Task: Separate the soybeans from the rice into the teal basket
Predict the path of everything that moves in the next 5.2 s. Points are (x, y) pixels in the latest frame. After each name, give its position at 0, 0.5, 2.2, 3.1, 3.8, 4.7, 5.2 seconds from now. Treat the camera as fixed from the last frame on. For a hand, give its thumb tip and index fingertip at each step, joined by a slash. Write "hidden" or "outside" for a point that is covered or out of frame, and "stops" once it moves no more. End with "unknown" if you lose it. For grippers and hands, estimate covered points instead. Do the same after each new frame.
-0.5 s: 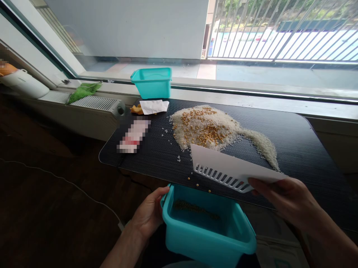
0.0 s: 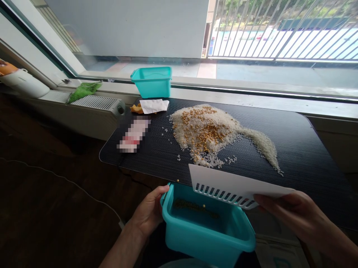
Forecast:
white slotted plastic divider: (234, 187) (212, 176) (218, 178) (243, 158) (242, 172) (233, 157) (217, 161)
teal plastic basket: (207, 225) (197, 221) (200, 222) (208, 226) (208, 226) (208, 226) (192, 217)
left hand: (170, 187)/(171, 189) (163, 187)/(166, 188) (166, 186)/(169, 187) (172, 187)/(175, 187) (172, 188)/(176, 188) (171, 188)/(175, 187) (159, 185)/(162, 185)
right hand: (255, 197)/(252, 196) (237, 185)/(236, 189) (236, 189)/(237, 193) (255, 174)/(258, 181) (257, 187)/(260, 193) (244, 170)/(246, 177) (231, 171)/(235, 180)

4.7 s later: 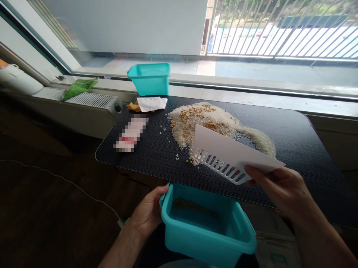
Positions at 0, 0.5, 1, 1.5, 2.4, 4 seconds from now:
white slotted plastic divider: (232, 156) (217, 160) (186, 154) (227, 155) (227, 151) (200, 163)
teal plastic basket: (207, 226) (190, 217) (179, 210) (181, 215) (201, 223) (192, 216)
left hand: (170, 188)/(174, 187) (157, 184)/(160, 185) (150, 182)/(152, 182) (149, 186)/(152, 184) (166, 186)/(170, 185) (158, 183)/(159, 184)
right hand: (244, 169)/(246, 176) (231, 170)/(235, 180) (203, 164)/(204, 172) (240, 171)/(243, 181) (241, 161)/(243, 168) (215, 173)/(219, 182)

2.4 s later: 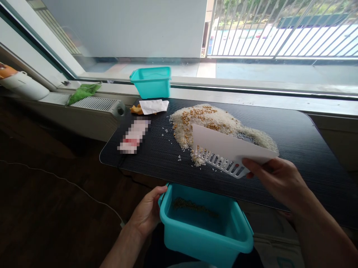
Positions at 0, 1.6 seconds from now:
white slotted plastic divider: (229, 152) (202, 164)
teal plastic basket: (205, 225) (195, 217)
left hand: (169, 187)/(172, 186) (161, 185)/(162, 186)
right hand: (243, 162)/(246, 169) (217, 174)/(222, 183)

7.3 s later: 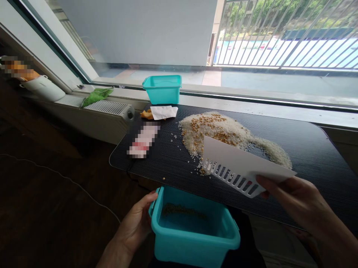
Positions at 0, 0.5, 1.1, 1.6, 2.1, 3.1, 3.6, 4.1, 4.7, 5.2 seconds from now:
white slotted plastic divider: (241, 167) (228, 172) (213, 178) (163, 186) (190, 177) (237, 162) (236, 169) (227, 181) (213, 181) (262, 179)
teal plastic basket: (194, 227) (187, 221) (165, 210) (158, 212) (198, 228) (197, 230) (195, 229) (194, 229) (195, 230) (203, 236)
left hand: (160, 193)/(161, 193) (155, 190)/(157, 191) (139, 185)/(136, 186) (130, 188)/(134, 182) (164, 193)/(167, 193) (164, 192)/(167, 191) (162, 192)/(165, 191) (161, 193)/(163, 192) (163, 193)/(165, 193) (171, 196)/(172, 196)

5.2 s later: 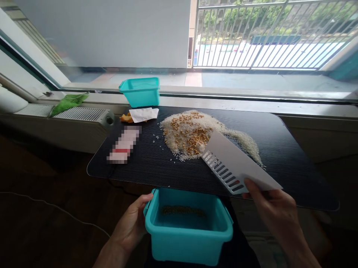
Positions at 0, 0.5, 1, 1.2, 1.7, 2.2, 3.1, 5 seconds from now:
white slotted plastic divider: (235, 165) (259, 151) (235, 153) (229, 155) (226, 159) (234, 164) (223, 159) (228, 172)
teal plastic basket: (188, 226) (192, 225) (204, 230) (205, 230) (206, 230) (207, 231) (202, 229) (188, 229)
left hand: (157, 195)/(157, 195) (164, 197)/(160, 200) (169, 195)/(169, 197) (170, 195)/(170, 197) (170, 195)/(171, 196) (170, 195)/(171, 197) (167, 195)/(168, 195) (152, 196)/(153, 196)
right hand: (243, 180)/(243, 181) (269, 166)/(262, 167) (247, 168)/(245, 169) (242, 168)/(239, 173) (240, 171)/(240, 178) (247, 178)/(248, 186) (238, 172)/(241, 181) (244, 185)/(241, 186)

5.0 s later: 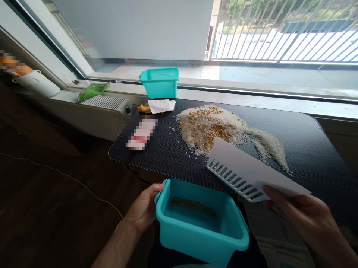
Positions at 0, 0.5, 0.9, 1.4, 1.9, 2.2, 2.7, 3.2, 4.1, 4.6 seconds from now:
white slotted plastic divider: (247, 173) (259, 168) (248, 163) (224, 158) (234, 168) (257, 154) (244, 150) (245, 158) (238, 158) (232, 165)
teal plastic basket: (200, 222) (218, 227) (217, 226) (203, 221) (211, 223) (215, 224) (219, 225) (219, 225) (204, 220) (204, 220)
left hand: (166, 185)/(167, 186) (180, 187)/(179, 190) (180, 187)/(183, 188) (170, 184)/(173, 184) (175, 186)/(177, 187) (178, 187)/(179, 188) (181, 186)/(184, 186) (181, 186)/(184, 187) (171, 183)/(172, 184) (170, 183)/(173, 183)
right hand: (266, 189)/(261, 189) (270, 185)/(269, 183) (262, 178)/(262, 183) (240, 170)/(239, 176) (249, 183)/(250, 184) (267, 170)/(268, 173) (256, 163)/(256, 169) (260, 173)/(259, 181) (252, 172)/(253, 180) (248, 178)/(249, 185)

